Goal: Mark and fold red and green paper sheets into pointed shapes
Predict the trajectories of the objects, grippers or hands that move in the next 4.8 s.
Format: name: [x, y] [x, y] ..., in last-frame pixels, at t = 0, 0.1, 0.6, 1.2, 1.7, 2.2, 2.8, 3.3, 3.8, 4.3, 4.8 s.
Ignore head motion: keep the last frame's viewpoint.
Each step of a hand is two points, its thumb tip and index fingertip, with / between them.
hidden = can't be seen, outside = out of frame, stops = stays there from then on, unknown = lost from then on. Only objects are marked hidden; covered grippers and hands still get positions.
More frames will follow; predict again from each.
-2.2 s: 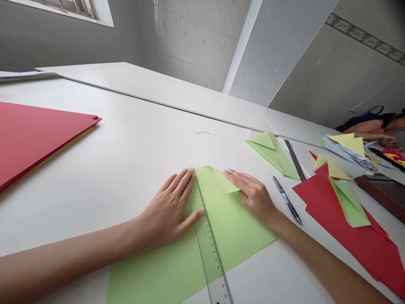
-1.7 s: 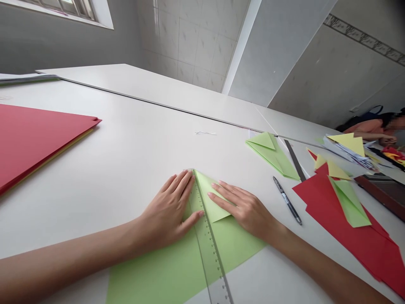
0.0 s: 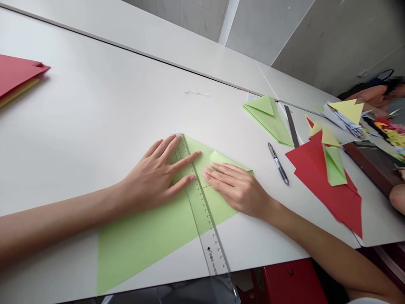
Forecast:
right hand: [219, 184]/[201, 180] [219, 186]/[202, 182] [217, 189]/[204, 184] [217, 190]/[205, 183] [216, 192]/[219, 165] [230, 189]/[243, 167] [241, 189]/[248, 166] [254, 186]/[254, 165] [247, 189]/[248, 169] [244, 194]/[236, 174] [232, 176]/[210, 168]

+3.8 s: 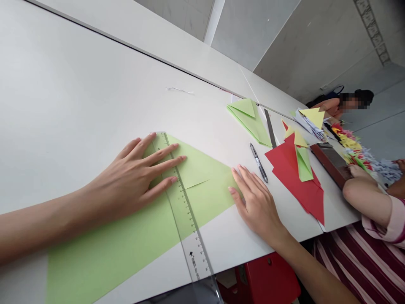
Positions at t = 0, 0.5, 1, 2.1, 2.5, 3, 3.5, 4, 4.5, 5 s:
right hand: [231, 190]/[232, 170] [228, 195]/[220, 175] [216, 178]/[194, 170] [216, 180]/[191, 176] [216, 180]/[191, 176] [209, 188]/[186, 183] [209, 190]/[185, 185] [200, 205]/[205, 170] [216, 196]/[228, 169] [224, 192]/[235, 168]

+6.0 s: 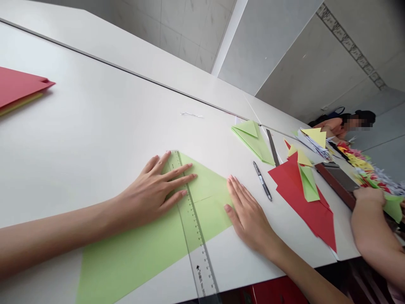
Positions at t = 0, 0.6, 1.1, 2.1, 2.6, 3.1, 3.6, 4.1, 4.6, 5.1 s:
left hand: [185, 194]/[199, 177] [184, 194]/[197, 178] [184, 195]/[197, 179] [182, 196]/[192, 179] [181, 195]/[193, 179] [184, 196]/[185, 169] [184, 196]/[181, 165] [184, 197]/[181, 166] [184, 196]/[179, 161] [184, 195]/[182, 167]
right hand: [225, 207]/[227, 180] [208, 202]/[216, 174] [182, 192]/[192, 160] [179, 171]/[176, 151] [182, 167]/[177, 154] [185, 162]/[178, 153] [183, 170]/[177, 156] [188, 184]/[183, 161] [200, 205]/[196, 173] [215, 193]/[200, 183]

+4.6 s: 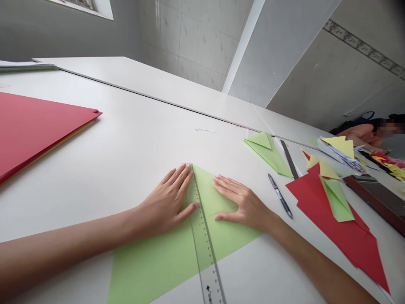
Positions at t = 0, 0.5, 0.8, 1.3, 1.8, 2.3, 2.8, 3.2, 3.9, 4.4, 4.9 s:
light green paper sheet: [183, 238] [187, 236] [185, 237] [183, 231] [184, 231] [184, 230] [185, 232] [188, 231] [188, 225] [187, 227] [187, 229]
left hand: [200, 206]/[196, 172] [201, 205]/[198, 177] [201, 205]/[197, 173] [199, 194]/[197, 172] [199, 194]/[199, 171] [199, 194]/[203, 170] [202, 197]/[205, 175] [204, 200]/[208, 176] [202, 193]/[206, 178] [203, 196]/[208, 173] [204, 196]/[208, 174]
right hand: [215, 216]/[212, 184] [230, 204]/[215, 193] [226, 202]/[208, 189] [221, 203]/[204, 192] [221, 203]/[204, 192] [221, 203]/[204, 191] [217, 210]/[206, 192] [217, 211]/[208, 193] [186, 191]/[202, 161] [220, 218]/[235, 185] [258, 188]/[252, 176]

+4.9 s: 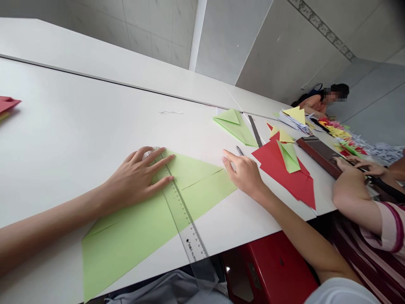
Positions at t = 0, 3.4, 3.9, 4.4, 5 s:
light green paper sheet: [157, 209] [293, 158] [307, 154] stops
clear plastic ruler: [178, 207] hidden [143, 199] [143, 190] [141, 212]
right hand: [221, 160]/[218, 152] [299, 172]/[304, 171] [259, 147]/[262, 144] [232, 135]/[234, 131] [212, 148]/[209, 138]

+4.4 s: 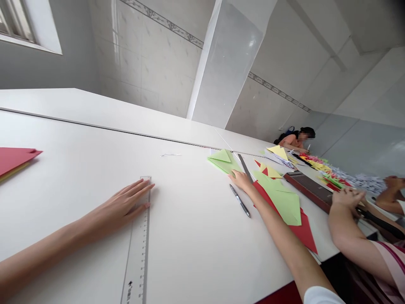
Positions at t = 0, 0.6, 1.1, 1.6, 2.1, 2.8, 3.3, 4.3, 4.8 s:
clear plastic ruler: [139, 241] [133, 270] [133, 270] [133, 270] [133, 270] [133, 270] [133, 270] [181, 271] [180, 266]
red paper sheet: [14, 157] [14, 157] outside [26, 215] [136, 233] [178, 240] [185, 244] [202, 210] [191, 209]
black and silver pen: [240, 201] [240, 201] [240, 201] [240, 201] [237, 198] [231, 193] [198, 234] [201, 221] [185, 216]
left hand: [145, 205]/[151, 185] [34, 194]/[25, 182] outside [78, 214]/[74, 200] [140, 271]/[160, 265] [193, 280]/[197, 285] [161, 258]/[172, 246] [158, 279]/[163, 244] [159, 279]/[168, 250]
right hand: [227, 174]/[229, 170] [209, 188]/[206, 178] [191, 217]/[181, 210] [195, 204]/[187, 197] [221, 192]/[215, 189] [233, 191]/[228, 189] [184, 244]/[191, 238] [192, 237]/[194, 228] [177, 229]/[176, 224]

